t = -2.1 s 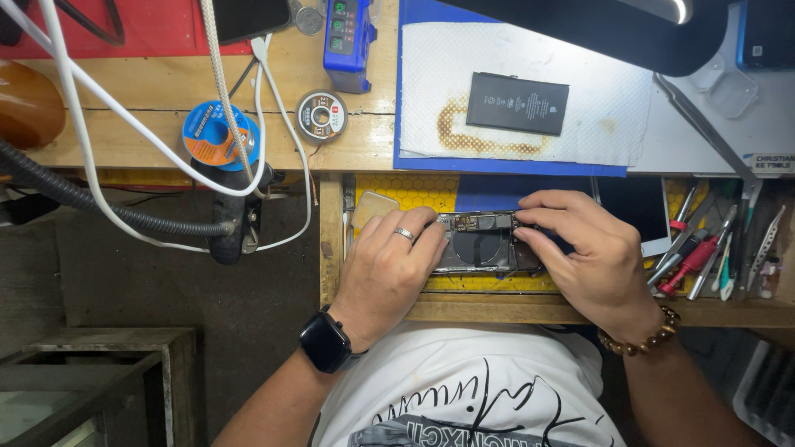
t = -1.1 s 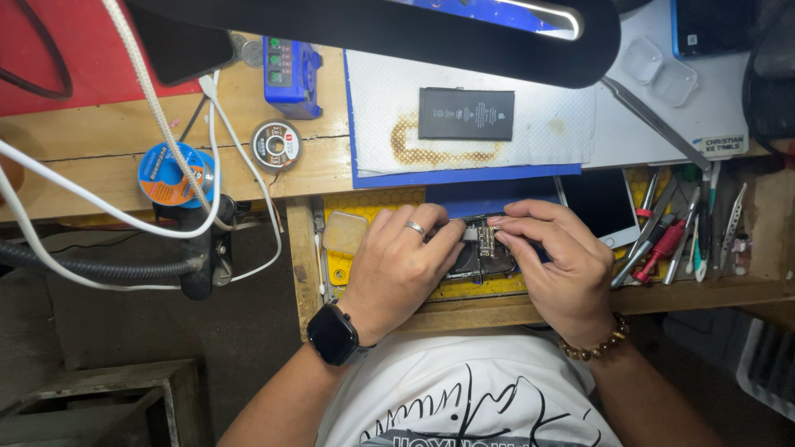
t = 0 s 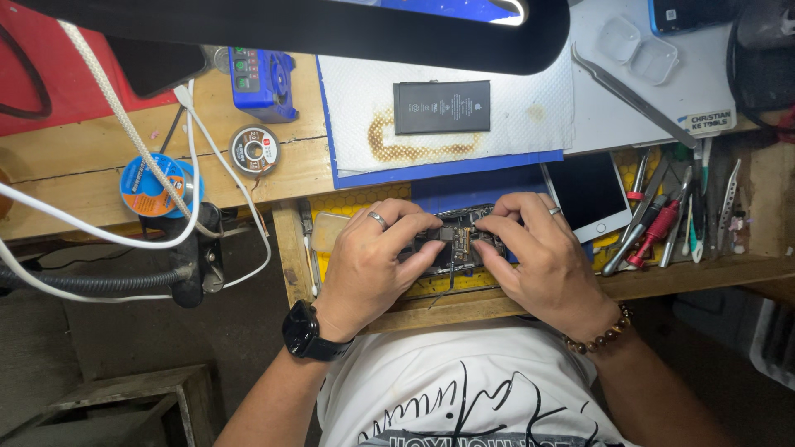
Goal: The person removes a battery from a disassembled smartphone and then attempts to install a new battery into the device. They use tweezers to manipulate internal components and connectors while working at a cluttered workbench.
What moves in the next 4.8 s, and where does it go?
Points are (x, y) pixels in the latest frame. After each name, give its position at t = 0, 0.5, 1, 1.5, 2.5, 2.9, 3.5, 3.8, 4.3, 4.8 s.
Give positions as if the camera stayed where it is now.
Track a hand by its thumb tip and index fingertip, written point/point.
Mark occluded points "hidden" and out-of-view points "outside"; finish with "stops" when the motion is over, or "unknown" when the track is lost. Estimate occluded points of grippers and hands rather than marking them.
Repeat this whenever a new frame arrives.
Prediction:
opened smartphone chassis: (445, 248) (445, 246) (445, 247) (445, 250) (441, 248) (433, 251) (428, 252) (428, 252) (440, 246) (447, 256)
phone logic board: (450, 236) (449, 235) (450, 236) (451, 239) (461, 231) (459, 239) (472, 242) (477, 229) (525, 242) (512, 242)
left hand: (437, 246)/(431, 227) (436, 247)/(430, 230) (436, 247)/(430, 230) (438, 252)/(432, 233) (443, 243)/(435, 226) (441, 252)/(435, 234) (460, 258)/(443, 235) (480, 256)/(461, 229) (442, 237)/(435, 219) (445, 229)/(434, 225)
right hand: (480, 248)/(484, 225) (473, 251)/(474, 222) (474, 252)/(467, 223) (477, 258)/(473, 228) (474, 266)/(472, 235) (474, 270)/(474, 239) (491, 276)/(489, 240) (481, 276)/(482, 247) (524, 264)/(523, 245) (514, 266)/(512, 245)

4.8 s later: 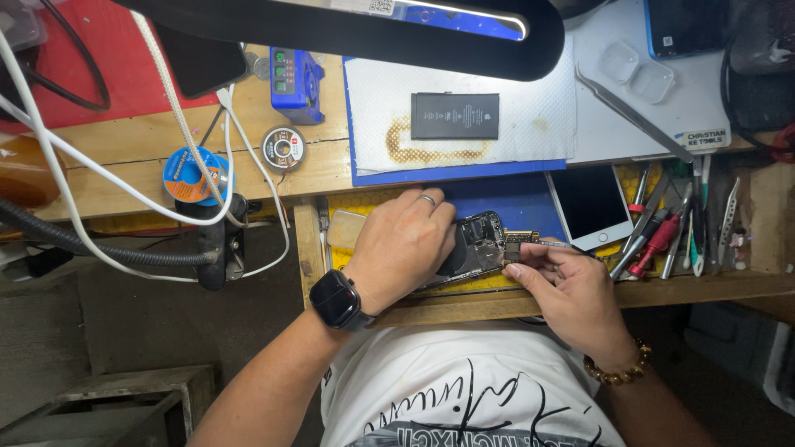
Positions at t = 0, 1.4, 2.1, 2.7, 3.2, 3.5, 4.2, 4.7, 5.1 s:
opened smartphone chassis: (452, 253) (428, 252) (430, 249) stops
phone logic board: (514, 247) (442, 274) (430, 268) (426, 272) (423, 271) (421, 275) (420, 271) (415, 268) (415, 266)
left hand: (451, 228)/(441, 224) (401, 262)/(377, 205) (402, 272)/(380, 214) (404, 271)/(379, 212) (405, 274)/(378, 215) stops
right hand: (515, 269)/(514, 250) (470, 293)/(460, 272) (453, 296)/(450, 268) (450, 301)/(448, 273) (446, 302)/(443, 274) (446, 302)/(441, 275) (446, 297)/(443, 269) stops

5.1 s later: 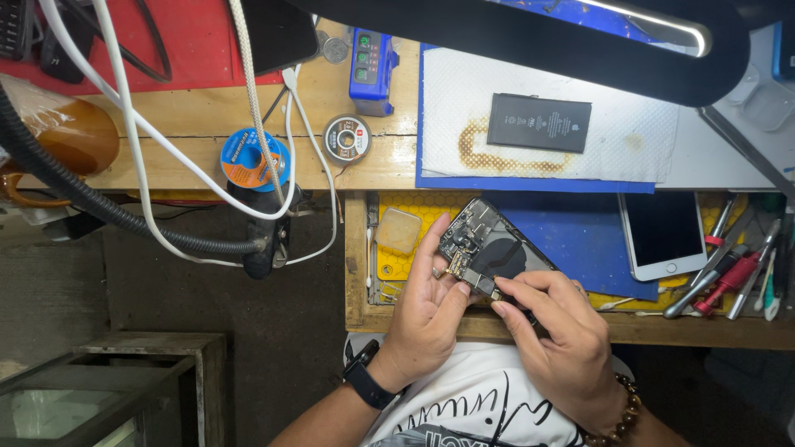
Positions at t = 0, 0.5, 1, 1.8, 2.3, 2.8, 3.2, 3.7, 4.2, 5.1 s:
opened smartphone chassis: (499, 260) (499, 259) (500, 261) (500, 262) (500, 262) (500, 262) (499, 273) (498, 276) stops
phone logic board: (473, 274) (478, 280) (474, 277) (473, 276) (474, 278) (476, 287) (526, 262) (524, 260) (516, 263) (532, 265)
left hand: (463, 286)/(445, 216) (462, 287)/(445, 215) (462, 287)/(446, 216) (463, 287)/(447, 216) (462, 286)/(448, 216) (460, 291)/(450, 216) (468, 266)/(458, 223) (469, 264)/(459, 226) (482, 270)/(464, 223) (490, 275)/(468, 223)
right hand: (499, 307)/(502, 283) (501, 312)/(507, 287) (497, 311)/(505, 285) (495, 307)/(503, 284) (493, 310)/(498, 294) (500, 317)/(509, 301) (535, 297)/(549, 277) (536, 296)/(549, 276) (531, 301)/(544, 280) (542, 304)/(554, 285)

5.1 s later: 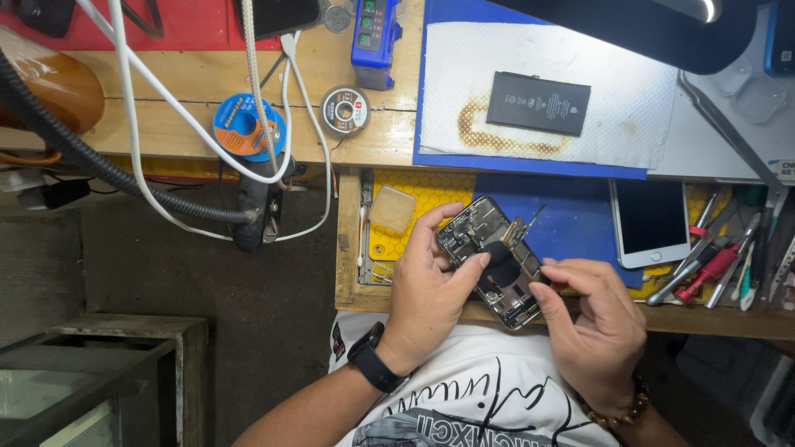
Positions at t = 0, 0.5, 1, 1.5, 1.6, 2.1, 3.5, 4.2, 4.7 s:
phone logic board: (523, 251) (516, 146) (517, 135) (517, 135) (517, 135) (517, 135) (517, 135) (512, 129) (529, 161)
left hand: (483, 259)/(463, 206) (479, 256)/(458, 204) (479, 259)/(458, 205) (467, 259)/(456, 202) (462, 255)/(455, 202) (466, 251)/(454, 206) (471, 249)/(455, 209) stops
right hand: (534, 287)/(546, 269) (544, 180)/(554, 170) (492, 256)/(499, 244) (488, 248)/(487, 235) (488, 248)/(487, 235) (486, 253)/(487, 238) (485, 263)/(485, 246) (543, 157)/(552, 145) (549, 197)/(567, 190)

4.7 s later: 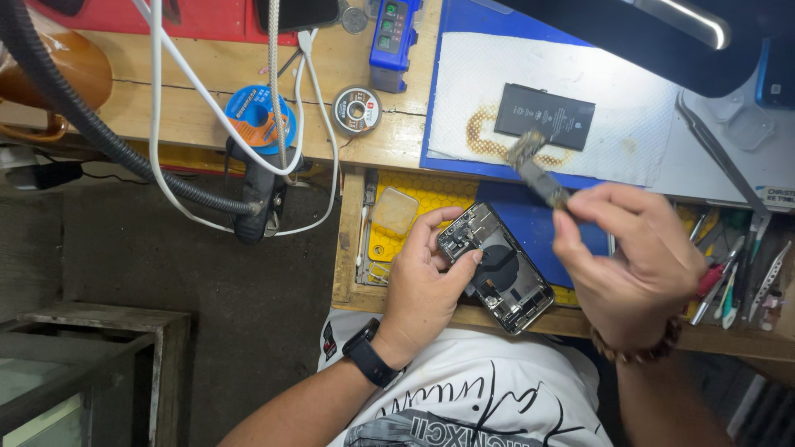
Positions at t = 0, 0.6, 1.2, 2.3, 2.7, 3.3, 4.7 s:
phone logic board: (538, 173) (497, 297) (490, 296) (486, 293) (480, 291) (480, 289) (487, 281)
right hand: (559, 208)/(578, 202) (535, 330)/(540, 309) (517, 324)/(527, 312) (514, 325)/(521, 316) (509, 320)/(516, 313) (504, 320)/(515, 315) (503, 309)/(514, 300)

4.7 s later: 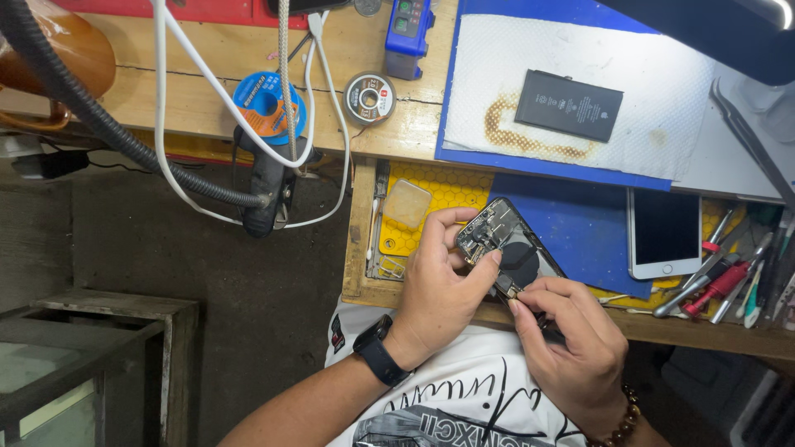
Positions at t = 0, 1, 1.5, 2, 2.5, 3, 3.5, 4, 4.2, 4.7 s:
curved metal tweezers: (753, 145) (753, 145) (753, 145) (753, 145) (753, 145) (753, 145) (750, 175) (624, 278) (578, 281) (559, 274)
left hand: (494, 256)/(475, 215) (481, 248)/(478, 218) (481, 245)/(480, 218) (480, 244)/(480, 218) (478, 243)/(478, 218) (476, 244)/(480, 220) (475, 240)/(480, 220) (472, 232)/(480, 211) stops
right hand: (516, 305)/(527, 296) (516, 303)/(529, 288) (521, 301)/(532, 283) (522, 303)/(533, 286) (514, 302)/(529, 286) (669, 184)/(698, 179) (730, 144)/(752, 137) (603, 278)/(608, 254) (574, 289)/(576, 269) (552, 294)/(547, 264)

